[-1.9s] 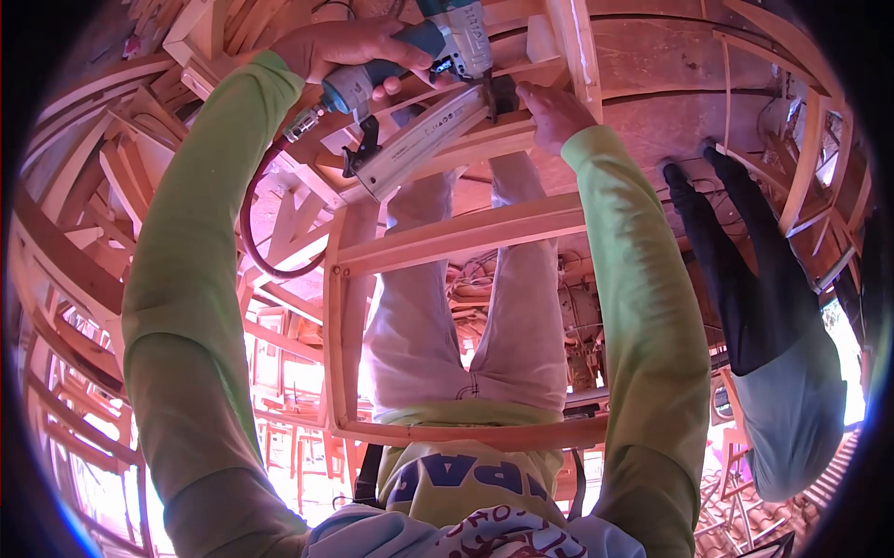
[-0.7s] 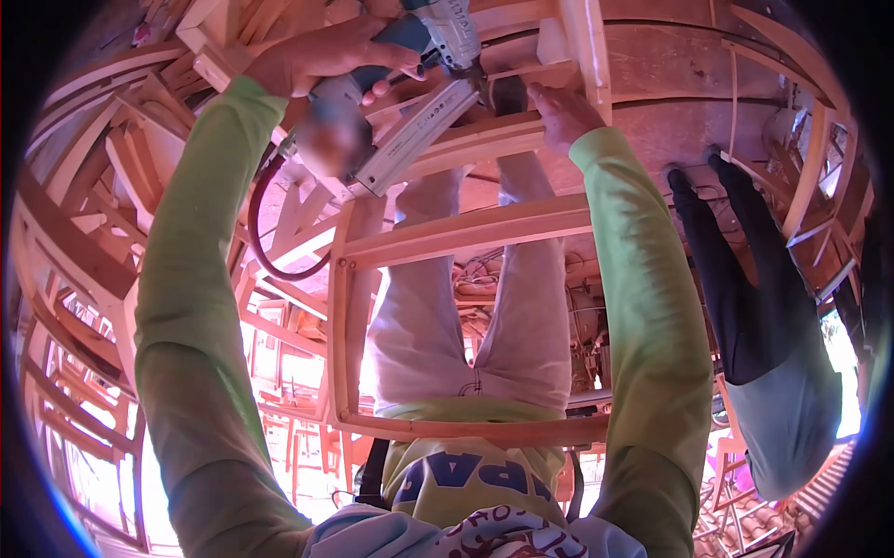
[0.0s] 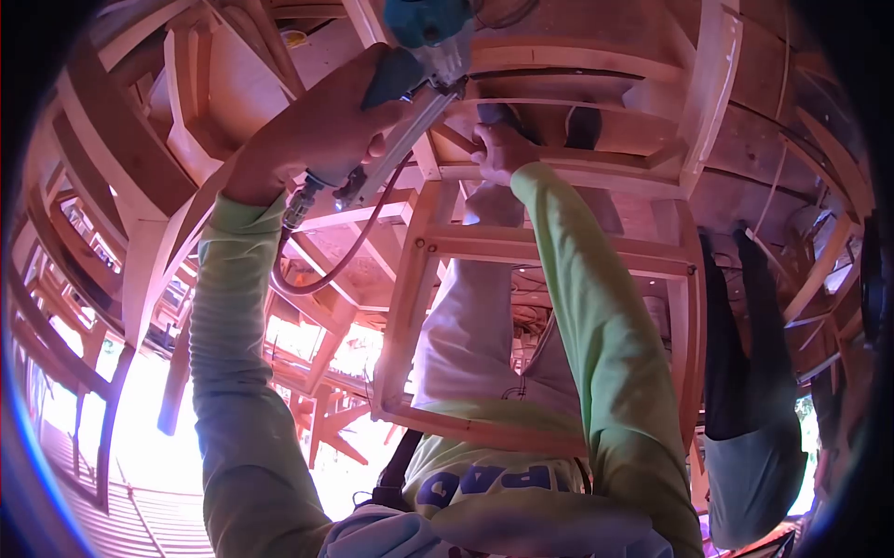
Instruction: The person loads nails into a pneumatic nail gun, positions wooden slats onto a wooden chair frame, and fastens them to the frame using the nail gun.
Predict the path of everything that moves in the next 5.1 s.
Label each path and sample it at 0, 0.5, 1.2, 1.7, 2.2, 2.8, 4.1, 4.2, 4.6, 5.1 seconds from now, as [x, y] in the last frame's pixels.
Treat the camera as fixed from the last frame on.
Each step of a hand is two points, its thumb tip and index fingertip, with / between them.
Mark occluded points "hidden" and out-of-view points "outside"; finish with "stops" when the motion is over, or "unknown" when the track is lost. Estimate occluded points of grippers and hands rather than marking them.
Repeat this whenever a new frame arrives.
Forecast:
teal and silver pneumatic nail gun: [405, 89] [419, 90] [421, 84] [423, 108] [435, 111] [438, 108] [445, 103] [446, 102] [444, 98] [440, 97]
left hand: [414, 108]/[408, 82] [412, 122]/[417, 85] [409, 111]/[408, 68] [450, 120]/[443, 100] [461, 116]/[451, 104] [458, 111]/[450, 103] [467, 105]/[460, 101] [467, 105]/[461, 102] [465, 102]/[458, 97] [459, 99]/[451, 94]
right hand: [474, 155]/[478, 141] [476, 157]/[488, 141] [473, 173]/[488, 148] [515, 176]/[531, 150] stops

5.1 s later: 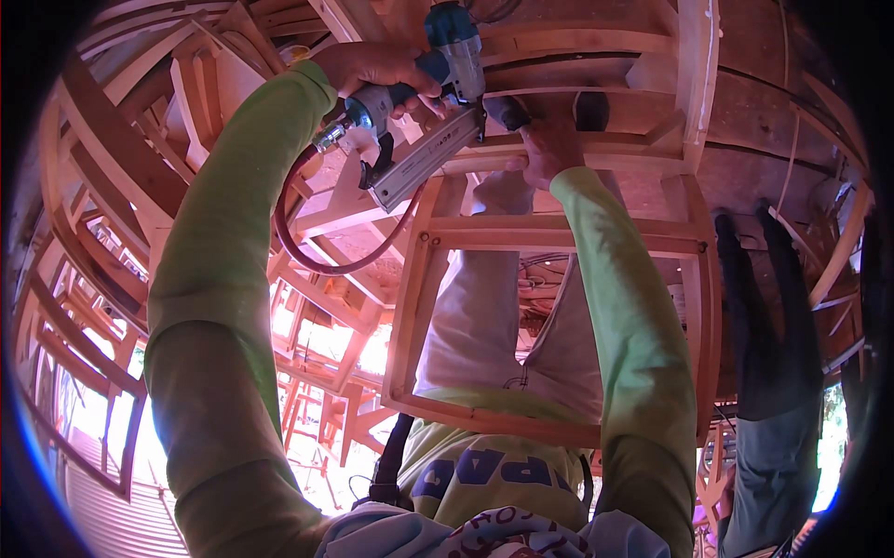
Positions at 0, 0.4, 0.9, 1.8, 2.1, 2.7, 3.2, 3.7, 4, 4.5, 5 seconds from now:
teal and silver pneumatic nail gun: [423, 95] [423, 97] [491, 73] [519, 86] [553, 83] [601, 82] [604, 76] [614, 80] stops
left hand: [440, 94]/[435, 90] [440, 94]/[435, 91] [511, 74]/[511, 66] [541, 82]/[540, 74] [581, 87]/[570, 81] [627, 89]/[619, 86] [629, 85]/[620, 83] [642, 88]/[631, 85] [646, 87]/[633, 82] [639, 81]/[624, 76] [638, 81]/[622, 78]
right hand: [513, 162]/[527, 138] [513, 162]/[527, 138] [640, 182]/[640, 176] [643, 140]/[632, 131] [710, 257]/[718, 208] [713, 415]/[732, 390] [717, 410]/[731, 387] stops

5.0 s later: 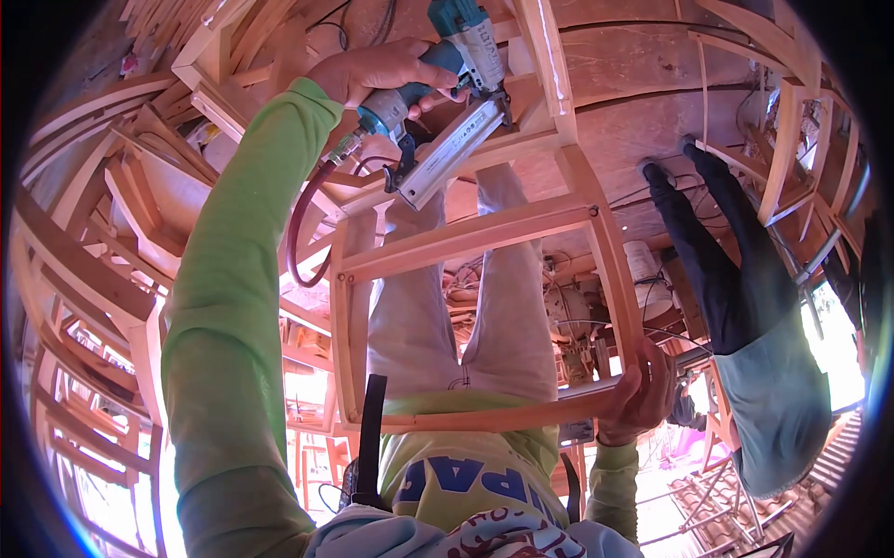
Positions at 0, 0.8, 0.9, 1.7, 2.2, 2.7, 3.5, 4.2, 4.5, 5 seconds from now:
teal and silver pneumatic nail gun: [439, 89] [440, 90] [435, 90] [351, 139] [356, 132] [355, 129] [266, 237] [274, 378] [311, 386] [432, 434]
left hand: [460, 86]/[455, 86] [463, 83]/[461, 86] [453, 83]/[451, 83] [363, 131]/[361, 129] [368, 124]/[370, 119] [364, 125]/[366, 121] [285, 260]/[280, 229] [291, 383]/[278, 374] [320, 384]/[315, 382] [438, 428]/[431, 426]
right hand: [642, 366]/[651, 340] [638, 368]/[649, 345] [639, 367]/[650, 345] [638, 364]/[644, 342] [640, 367]/[646, 345] [643, 367]/[649, 343] [619, 384]/[625, 364] [580, 399]/[588, 391] [584, 390]/[594, 385] [620, 423]/[621, 400]

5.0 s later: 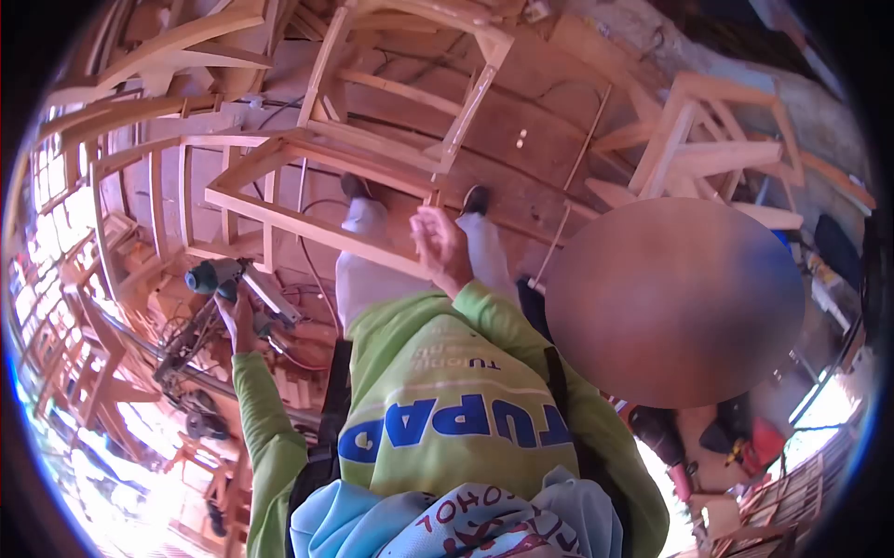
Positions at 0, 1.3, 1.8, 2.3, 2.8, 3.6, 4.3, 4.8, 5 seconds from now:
teal and silver pneumatic nail gun: [230, 286] [507, 254] [495, 166] [480, 150] [479, 170] [492, 168] [494, 180] [485, 173] [470, 156]
thin wooden slat: [321, 67] [321, 67] [321, 67] [321, 67] [462, 107] [464, 107] [465, 107] [468, 106] [470, 93]
left hand: [241, 279]/[233, 281] [528, 252]/[507, 259] [518, 175]/[482, 178] [503, 153]/[478, 161] [495, 160]/[493, 169] [511, 162]/[501, 170] [511, 174]/[504, 182] [505, 169]/[494, 175] [489, 154]/[475, 160]
right hand: [418, 221]/[422, 211] [636, 53]/[634, 53] [550, 18]/[536, 10] [478, 95]/[447, 93] [480, 107]/[457, 109] [475, 107]/[456, 106] [470, 110]/[457, 107] [473, 110]/[460, 108] [472, 95]/[456, 90]

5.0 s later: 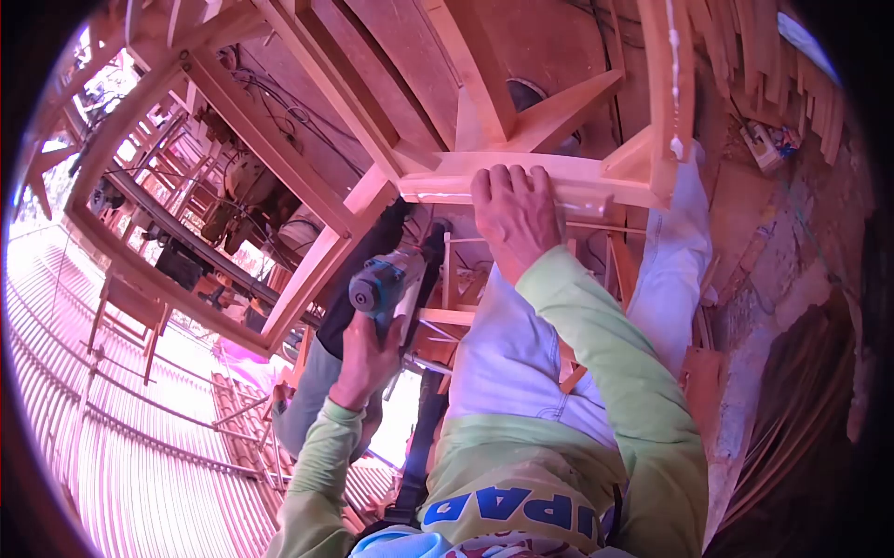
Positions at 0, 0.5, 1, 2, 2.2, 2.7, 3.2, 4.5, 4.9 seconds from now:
teal and silver pneumatic nail gun: [388, 287] [332, 264] [371, 295] [350, 321] [350, 315] [337, 236] [361, 194] [420, 186] [408, 192]
thin wooden slat: [506, 193] [723, 271] [720, 328] [528, 455] [496, 461] [646, 254] hidden hidden hidden
left hand: [399, 320]/[386, 301] [358, 311]/[334, 277] [388, 334]/[363, 299] [360, 346]/[340, 320] [358, 343]/[341, 314] [344, 259]/[349, 237] [354, 202]/[364, 172] [407, 189]/[427, 165] [396, 198]/[415, 172]
right hand: [495, 212]/[489, 178] [708, 286]/[716, 248] [710, 345]/[724, 298] [483, 482]/[516, 405] [463, 534]/[492, 420] [636, 304]/[637, 195] unknown

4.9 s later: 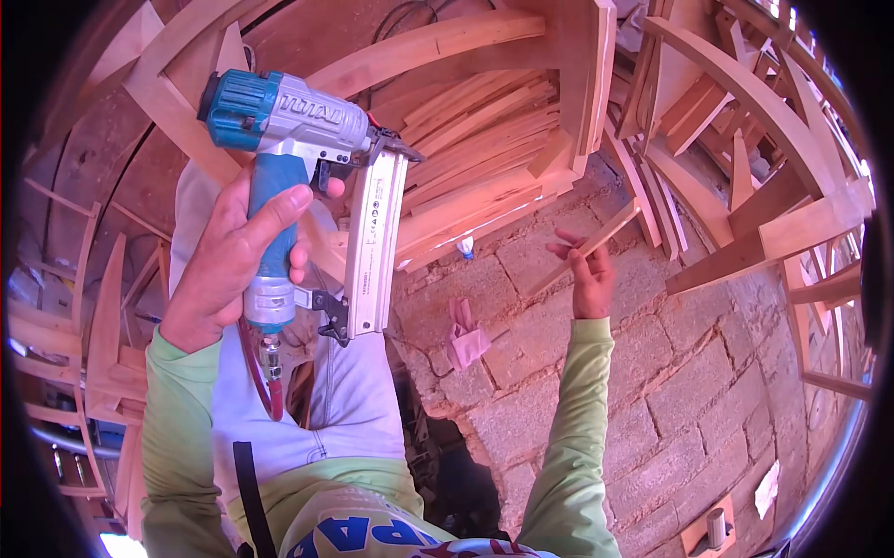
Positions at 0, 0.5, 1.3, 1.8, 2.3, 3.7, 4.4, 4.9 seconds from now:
teal and silver pneumatic nail gun: [300, 181] [268, 190] [284, 32] outside outside outside outside outside
thin wooden slat: [587, 250] [558, 288] [480, 338] [403, 354] [370, 339] [339, 257] [302, 183] [284, 178]
left hand: [308, 188]/[321, 164] [343, 285]/[317, 246] [333, 144]/[392, 62] [385, 65]/outside [423, 22]/outside outside [504, 13]/[567, 8] [237, 102]/[260, 106]
right hand: [571, 251]/[571, 239] [546, 301]/[547, 276] [476, 361]/[475, 332] [404, 363]/[416, 336] [364, 351]/[376, 324] [324, 272]/[342, 235] [291, 194]/[296, 160] [277, 190]/[279, 155]

